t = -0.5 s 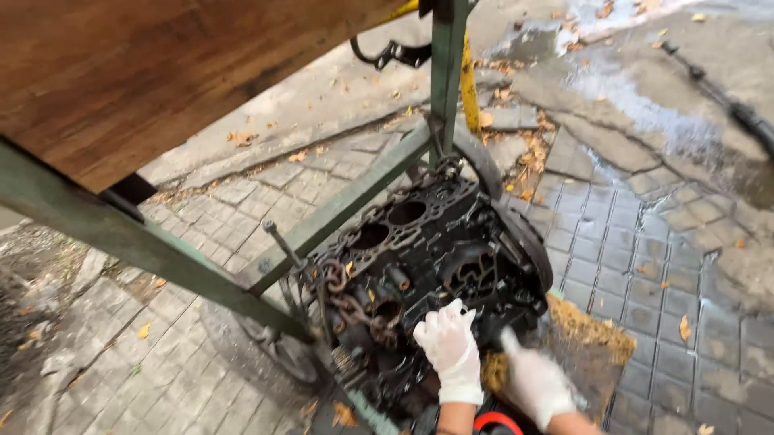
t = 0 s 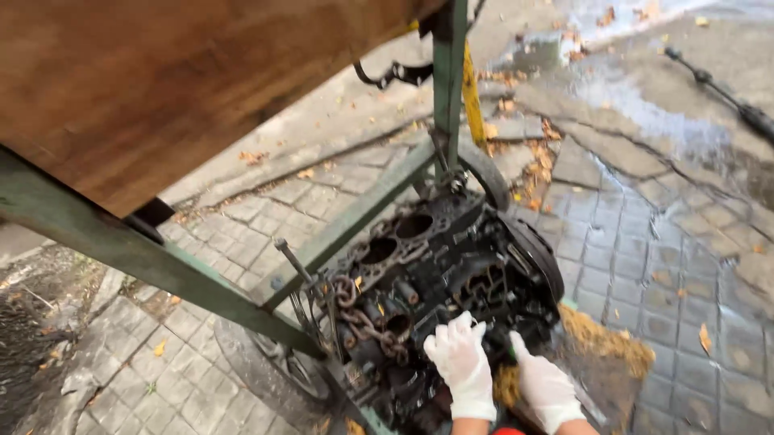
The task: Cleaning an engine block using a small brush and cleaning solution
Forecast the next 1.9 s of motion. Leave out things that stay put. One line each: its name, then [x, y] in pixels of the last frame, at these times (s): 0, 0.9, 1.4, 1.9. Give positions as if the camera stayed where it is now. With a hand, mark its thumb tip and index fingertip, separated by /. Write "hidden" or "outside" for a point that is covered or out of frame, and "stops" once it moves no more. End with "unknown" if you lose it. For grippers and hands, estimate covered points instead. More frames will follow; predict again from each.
small green-handled brush: [512, 346] [556, 345] [583, 415] hidden
red pump sprayer with black top: [509, 431] [509, 431] outside outside
left hand: [482, 323]/[468, 314] [481, 325]/[466, 315] [492, 348]/[468, 336] outside
right hand: [532, 372]/[514, 324] [578, 386]/[554, 341] outside outside

